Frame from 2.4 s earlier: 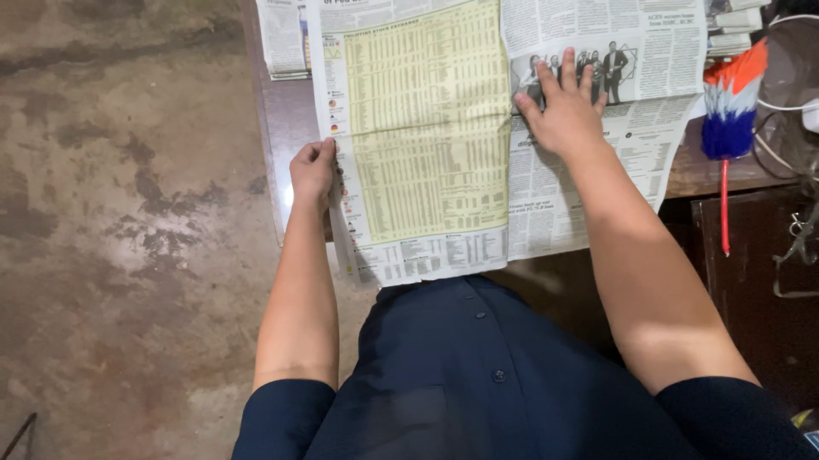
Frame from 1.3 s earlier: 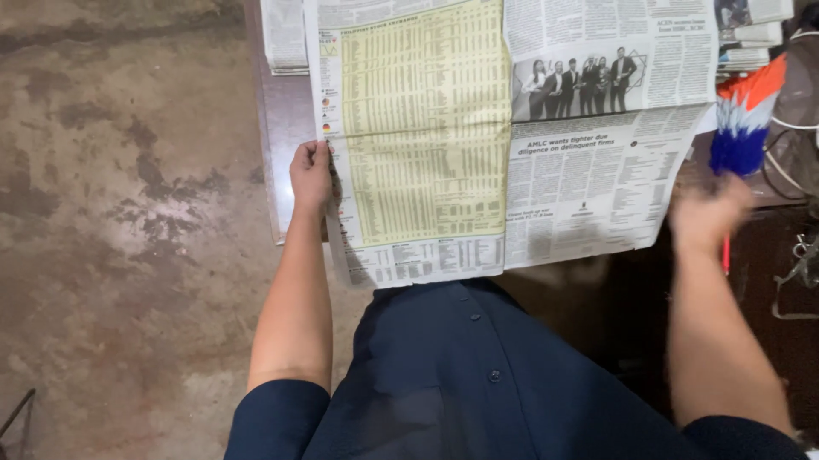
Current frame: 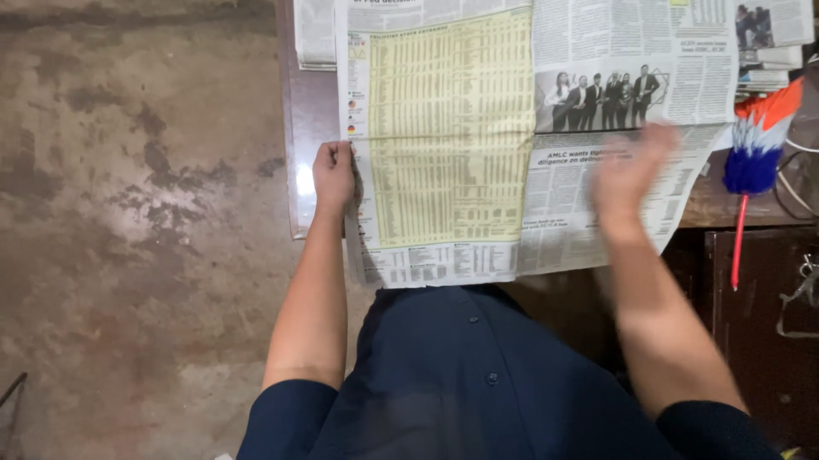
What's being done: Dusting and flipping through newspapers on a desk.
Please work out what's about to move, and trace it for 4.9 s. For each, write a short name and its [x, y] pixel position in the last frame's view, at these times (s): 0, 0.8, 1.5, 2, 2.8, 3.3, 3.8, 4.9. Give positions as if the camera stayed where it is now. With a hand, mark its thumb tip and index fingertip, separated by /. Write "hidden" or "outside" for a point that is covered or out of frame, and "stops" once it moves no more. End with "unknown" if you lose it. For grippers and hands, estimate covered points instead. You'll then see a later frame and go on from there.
open broadsheet newspaper: [532, 133] [522, 135] [513, 140] [515, 137] [508, 133] [507, 134] [499, 135] [502, 125]
multicolored feather duster with red handle: [755, 156] [752, 158] [735, 163] [642, 120] [616, 99] [500, 220] [536, 239] [752, 158]
left hand: [345, 146]/[350, 155] [336, 146]/[342, 153] [330, 152]/[336, 159] [330, 148]/[339, 156] [329, 151]/[333, 153] [330, 151]/[332, 154] [323, 152]/[326, 156] [337, 176]/[335, 178]
right hand: [609, 152]/[641, 125] [710, 241]/[745, 228] [704, 245]/[713, 249] [581, 229]/[579, 209] [614, 208]/[609, 193] [543, 279]/[543, 276] [557, 299]/[564, 296] [648, 199]/[664, 193]

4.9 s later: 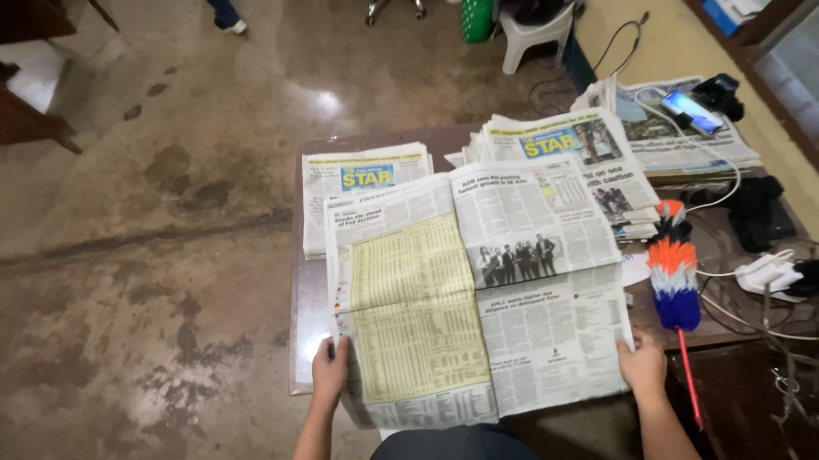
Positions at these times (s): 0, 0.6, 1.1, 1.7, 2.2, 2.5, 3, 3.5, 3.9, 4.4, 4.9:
open broadsheet newspaper: [473, 290] [472, 285] [496, 270] [503, 274] [503, 275] [488, 276] [480, 282] [480, 283] [482, 283] [476, 287] [471, 289]
left hand: [343, 342]/[343, 344] [348, 318]/[342, 323] [353, 309]/[346, 312] [397, 289]/[399, 297] [389, 293]/[390, 299] [361, 305]/[361, 309] [353, 323]/[349, 328] [356, 320]/[347, 328] [362, 312]/[348, 318] [347, 319]/[348, 331] [340, 327]/[339, 337]
right hand: [620, 341]/[634, 335] [643, 340]/[651, 339] [499, 322]/[495, 319] [420, 359]/[422, 359] [521, 316]/[543, 290] [518, 331]/[542, 307] [519, 334]/[542, 309] [521, 336]/[542, 311] [522, 336]/[543, 311] [520, 337]/[541, 311] [656, 347]/[682, 343]

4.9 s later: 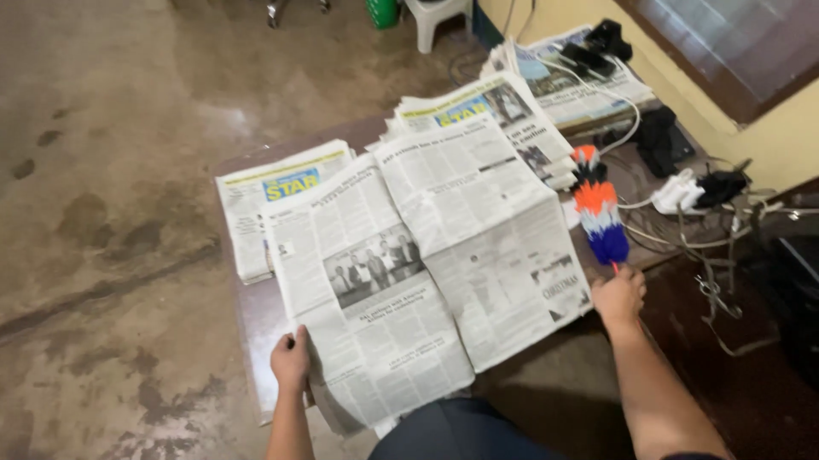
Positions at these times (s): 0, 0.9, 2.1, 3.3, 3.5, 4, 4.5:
open broadsheet newspaper: [425, 264] [428, 265] [424, 264] [428, 266] [427, 264] [427, 263] [446, 259]
multicolored feather duster with red handle: [604, 230] [372, 315] [490, 352] [627, 207] stops
left hand: [302, 331]/[303, 342] [303, 330]/[306, 339] [299, 331]/[303, 344] [302, 317]/[291, 316] [331, 318]/[308, 304] [369, 330]/[342, 310] [382, 290]/[384, 286]
right hand: [598, 280]/[619, 271] [462, 334]/[446, 320] [546, 399]/[547, 403] [578, 301]/[589, 300] [584, 304]/[593, 299] [584, 298]/[586, 288] [421, 361]/[424, 353]

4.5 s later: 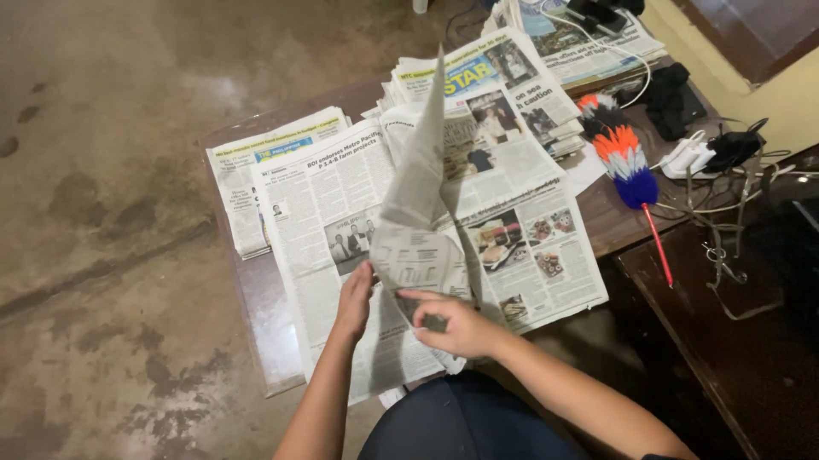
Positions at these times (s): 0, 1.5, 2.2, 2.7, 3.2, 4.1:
open broadsheet newspaper: [442, 233] [419, 245] stops
left hand: [377, 265]/[379, 261] [297, 306]/[286, 312] [303, 309]/[295, 318] [297, 311]/[300, 318] stops
right hand: [418, 336]/[420, 328] [558, 185]/[562, 186] [428, 256]/[432, 235] [424, 256]/[427, 247] [422, 263]/[428, 257] [447, 314]/[453, 311]

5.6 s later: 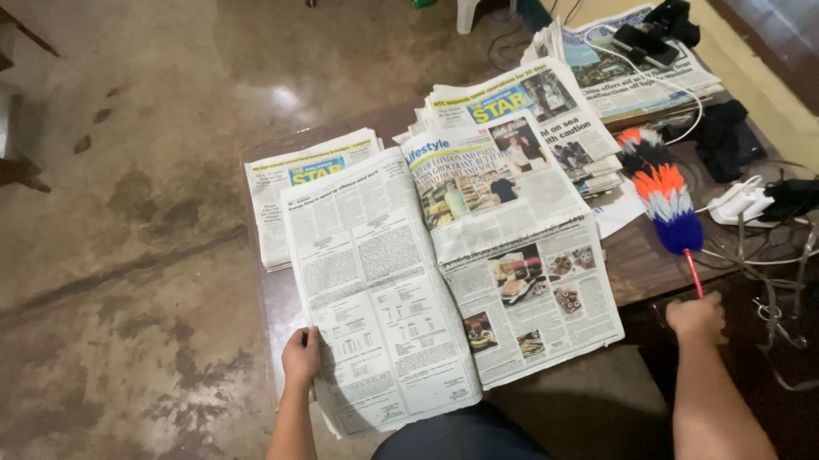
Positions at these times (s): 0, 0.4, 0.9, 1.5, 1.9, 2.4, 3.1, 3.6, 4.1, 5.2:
open broadsheet newspaper: [439, 266] [439, 264] [443, 266] [441, 265] [442, 268] [439, 267] [445, 267] [446, 263] [445, 263] [424, 276]
multicolored feather duster with red handle: [674, 218] [645, 214] [499, 211] [583, 214] [565, 319] [580, 327] [671, 220] stops
left hand: [313, 330]/[314, 335] [314, 330]/[315, 334] [318, 329]/[319, 336] [317, 331]/[317, 339] [319, 332]/[319, 340] [317, 333]/[318, 340] [321, 331]/[321, 337] [322, 322]/[319, 326] [381, 338]/[358, 318] [376, 309]/[369, 287]
right hand: [677, 302]/[712, 299] [609, 321]/[603, 317] [552, 300]/[552, 297] [595, 309]/[592, 316] [595, 401]/[597, 400] [614, 415]/[619, 413] [618, 301]/[637, 287] [625, 300]/[639, 295] [612, 296]/[608, 289] [510, 252]/[501, 251]

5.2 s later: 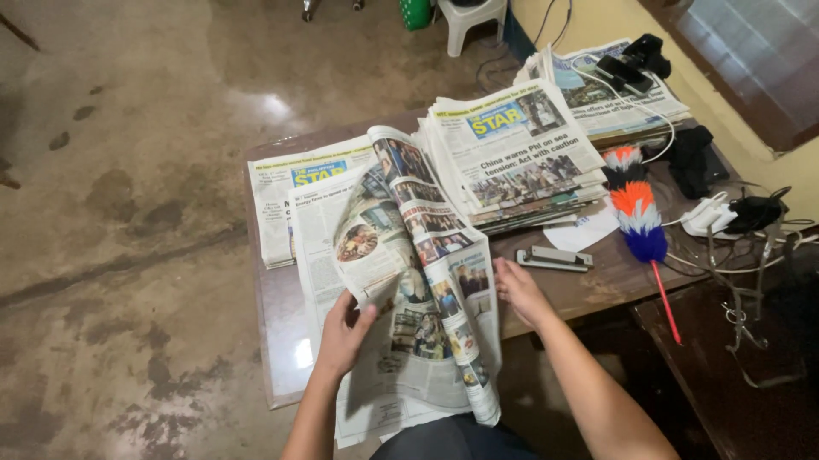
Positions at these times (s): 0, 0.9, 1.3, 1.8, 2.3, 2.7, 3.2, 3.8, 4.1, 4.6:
open broadsheet newspaper: [420, 275] [440, 273] [443, 277] [440, 284] [441, 283] [444, 284] [443, 277] [443, 281] [442, 282] [436, 284]
multicolored feather duster with red handle: [644, 230] [644, 230] [644, 230] [638, 236] [647, 222] [419, 258] [529, 208] [519, 312] [430, 397] [464, 403]
left hand: [377, 301]/[368, 282] [304, 311]/[305, 306] [322, 318]/[310, 315] [322, 341]/[303, 339] [314, 344]/[309, 350] [313, 342]/[311, 348] [314, 343]/[313, 348] [314, 343]/[310, 350] [312, 346]/[308, 353] [308, 351]/[305, 358]
right hand: [500, 256]/[491, 256] [594, 244]/[599, 241] [595, 254]/[601, 253] [641, 320]/[656, 321] [643, 308]/[638, 312] [463, 355]/[458, 338] [535, 308]/[533, 306] [550, 396]/[551, 390] [519, 427]/[523, 426] [551, 441]/[555, 447]

